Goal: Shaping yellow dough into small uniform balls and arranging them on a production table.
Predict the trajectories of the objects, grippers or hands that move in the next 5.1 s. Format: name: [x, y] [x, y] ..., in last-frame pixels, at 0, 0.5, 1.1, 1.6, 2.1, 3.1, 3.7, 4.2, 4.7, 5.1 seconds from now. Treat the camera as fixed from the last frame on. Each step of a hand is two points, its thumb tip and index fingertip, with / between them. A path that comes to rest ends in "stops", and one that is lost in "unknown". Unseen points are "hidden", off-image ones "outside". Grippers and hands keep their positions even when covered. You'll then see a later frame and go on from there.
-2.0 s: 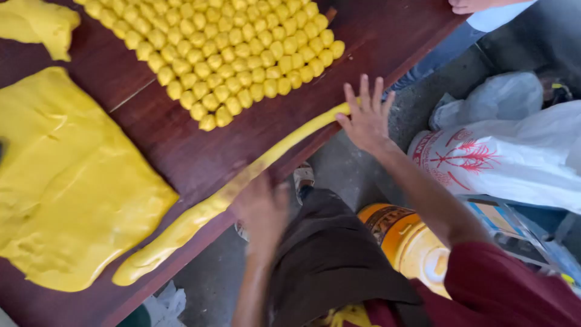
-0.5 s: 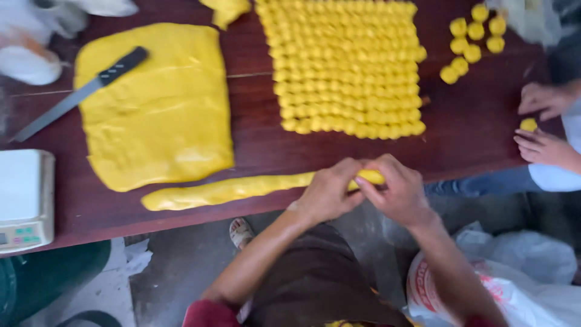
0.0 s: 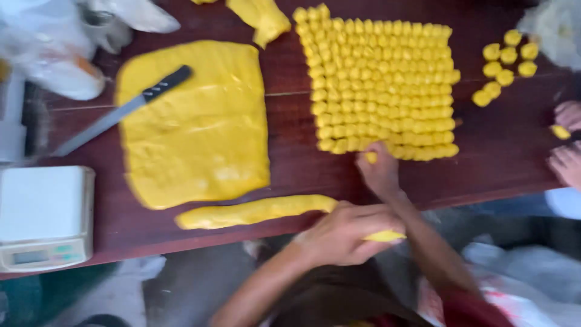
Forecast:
long yellow dough rope: [290, 205] [321, 192] [260, 205] [283, 198] [327, 175] [300, 183] [299, 183] [277, 202] [294, 169] [283, 180]
small yellow dough ball: [370, 157] [348, 29] [345, 13] stops
small yellow dough ball: hidden hidden [345, 147] [365, 135] [372, 9] [359, 13] stops
small yellow dough ball: hidden hidden hidden hidden hidden [381, 130] [369, 14] stops
small yellow dough ball: hidden hidden hidden hidden hidden hidden hidden [379, 154] [408, 51] outside
left hand: [376, 244]/[380, 229] [306, 132]/[304, 121] [350, 170]/[347, 142] [330, 149]/[331, 150] [305, 133]/[308, 126] [381, 174]/[379, 172] [300, 137]/[297, 128] [364, 173]/[365, 144] [341, 147]/[342, 147] [302, 153]/[304, 152]
right hand: [353, 161]/[359, 156] [353, 24]/[357, 12] [340, 152]/[337, 131] [359, 132]/[360, 130] [373, 14]/outside [378, 122]/[383, 120] [354, 54]/[363, 32] [353, 163]/[364, 152] [383, 76]/[385, 72] [368, 38]/[374, 18]

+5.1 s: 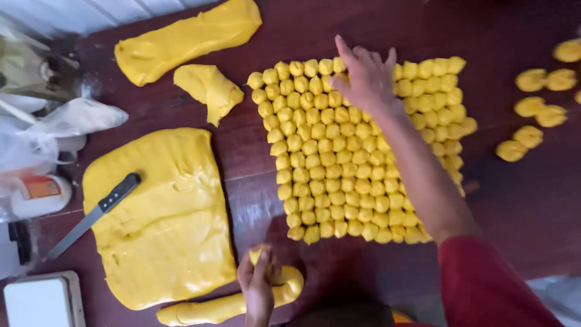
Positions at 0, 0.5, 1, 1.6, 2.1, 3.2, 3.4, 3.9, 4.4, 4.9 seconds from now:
long yellow dough rope: [241, 302] outside [241, 305] [261, 302] [231, 308] [245, 285] [237, 274] [245, 296] [283, 247] [244, 265]
small yellow dough ball: hidden [321, 258] [368, 204] [360, 22] stops
small yellow dough ball: hidden hidden hidden hidden [311, 274] [377, 12] stops
small yellow dough ball: hidden hidden hidden hidden hidden hidden hidden [339, 205] outside outside
left hand: [265, 253]/[269, 248] [298, 309]/[309, 270] [314, 261]/[315, 259] [270, 236]/[270, 222] [310, 282]/[316, 264] [272, 210]/[271, 186] [284, 226]/[281, 192] [326, 286]/[326, 281] [265, 212]/[266, 206] [297, 218]/[293, 183]
right hand: [334, 81]/[340, 50] [295, 307]/[296, 292] [356, 216]/[365, 204] [355, 98]/[368, 65] [298, 286]/[297, 275] [331, 139]/[341, 97] [290, 223]/[289, 210] [326, 203]/[334, 197] outside [297, 221]/[294, 200]

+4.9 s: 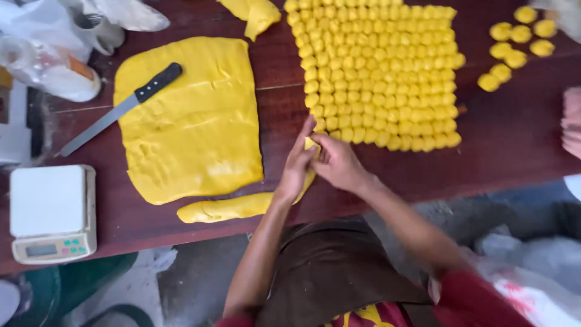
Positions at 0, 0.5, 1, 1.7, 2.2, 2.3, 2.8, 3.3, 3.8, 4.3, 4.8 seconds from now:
long yellow dough rope: [259, 203] [262, 230] [278, 197] [246, 220] [251, 199] [246, 199] [260, 197] [235, 211] [267, 197] [271, 189] [248, 221]
small yellow dough ball: hidden [341, 180] [395, 2] outside outside stops
small yellow dough ball: hidden hidden hidden [310, 162] [353, 126] [392, 67] outside stops
small yellow dough ball: hidden hidden hidden hidden hidden hidden hidden [292, 170] [392, 90] outside outside
left hand: [314, 151]/[310, 120] [329, 213]/[331, 207] [274, 169]/[276, 167] [302, 182]/[296, 149] [299, 167]/[298, 162] [277, 160]/[278, 155] [289, 143]/[289, 133] [299, 194]/[283, 162] [302, 168]/[302, 164] [293, 147]/[294, 144] [301, 191]/[290, 164]
right hand: [310, 161]/[308, 141] [324, 177]/[332, 173] [392, 10]/[394, 3] [302, 173]/[303, 151] [341, 121]/[351, 120] [388, 62]/[387, 64] [401, 18]/outside [283, 186]/[281, 167] [394, 83]/[392, 82] outside [295, 184]/[292, 166]

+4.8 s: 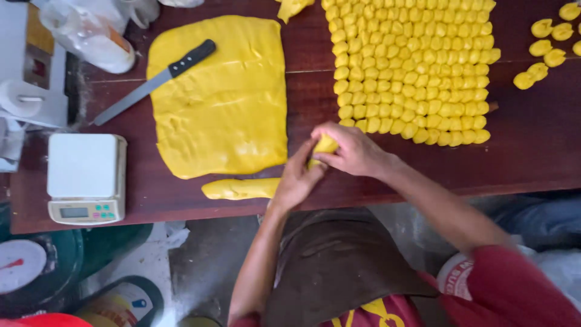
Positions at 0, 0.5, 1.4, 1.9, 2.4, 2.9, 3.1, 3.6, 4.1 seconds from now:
long yellow dough rope: [265, 188] [269, 168] [265, 163] [245, 178] [278, 158] [269, 160] [261, 160] [224, 170] [240, 153]
small yellow dough ball: [326, 144] [387, 132] hidden hidden outside stops
small yellow dough ball: hidden hidden hidden [305, 153] [461, 28] outside stops
small yellow dough ball: hidden hidden hidden hidden hidden hidden hidden [287, 142] [336, 46]
left hand: [322, 165]/[315, 137] [312, 151]/[309, 145] [313, 115]/[306, 90] [307, 169]/[305, 152] [291, 142]/[291, 135] [298, 128]/[292, 117] [304, 127]/[298, 102] [282, 157]/[283, 137] [291, 121]/[292, 119]
right hand: [318, 156]/[318, 137] [381, 114]/[388, 112] [313, 137]/[311, 116] [292, 157]/[299, 146] [463, 33]/[466, 22] [467, 8]/[459, 17] [305, 145]/[299, 123] [268, 147]/[271, 134] [333, 43]/[333, 39]

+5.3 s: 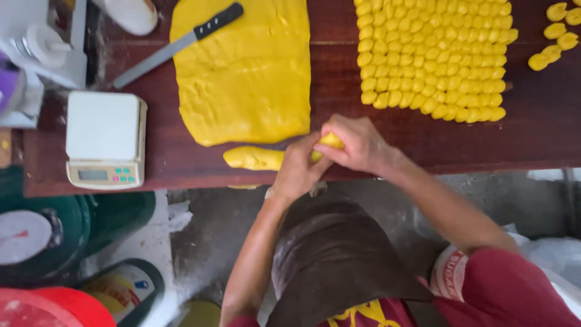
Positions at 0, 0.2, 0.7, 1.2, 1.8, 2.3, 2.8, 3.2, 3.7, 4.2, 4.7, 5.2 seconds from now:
long yellow dough rope: [268, 160] [285, 152] [278, 145] [274, 130] [260, 157] [281, 140] [288, 134] [282, 152] [273, 150] [292, 124] [273, 125] [266, 131]
small yellow dough ball: [331, 140] [356, 125] outside outside stops
small yellow dough ball: hidden hidden hidden hidden [308, 139] outside hidden hidden hidden hidden outside outside
left hand: [331, 157]/[328, 135] [345, 144]/[348, 133] [315, 131]/[314, 130] [300, 100]/[293, 90] [315, 155]/[312, 140] [331, 133]/[326, 112] [249, 130]/[230, 113] [246, 174]/[239, 165] [323, 140]/[319, 104] [329, 113]/[327, 109] [305, 107]/[311, 113] [307, 110]/[310, 117]
right hand: [319, 148]/[327, 136] [339, 124]/[349, 121] outside [349, 30]/[365, 22] [298, 142]/[306, 133] outside unknown

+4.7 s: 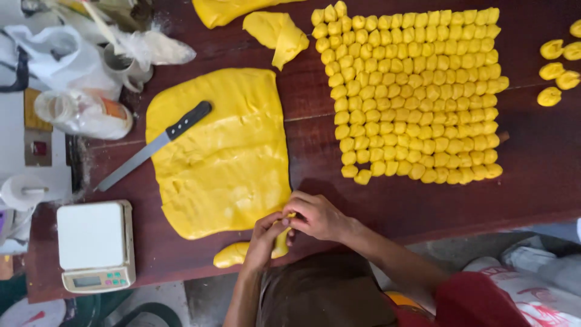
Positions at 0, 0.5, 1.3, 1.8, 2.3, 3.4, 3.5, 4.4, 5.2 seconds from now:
long yellow dough rope: [254, 252] [250, 247] [252, 247] [257, 256] [259, 247] [287, 259] [317, 263] [361, 205] [371, 209]
left hand: [286, 218]/[293, 221] [289, 217]/[293, 221] [270, 206]/[279, 201] [275, 209]/[292, 215] [289, 213]/[298, 212] [263, 267]/[256, 255] [279, 274]/[276, 262] [357, 194]/[347, 169] [362, 221]/[354, 185]
right hand: [287, 219]/[288, 211] [311, 162]/[312, 163] [313, 101]/[314, 88] [289, 212]/[286, 208] outside [329, 262]/[331, 260] [362, 260]/[363, 260] [351, 183]/[368, 151] [390, 187]/[425, 162]

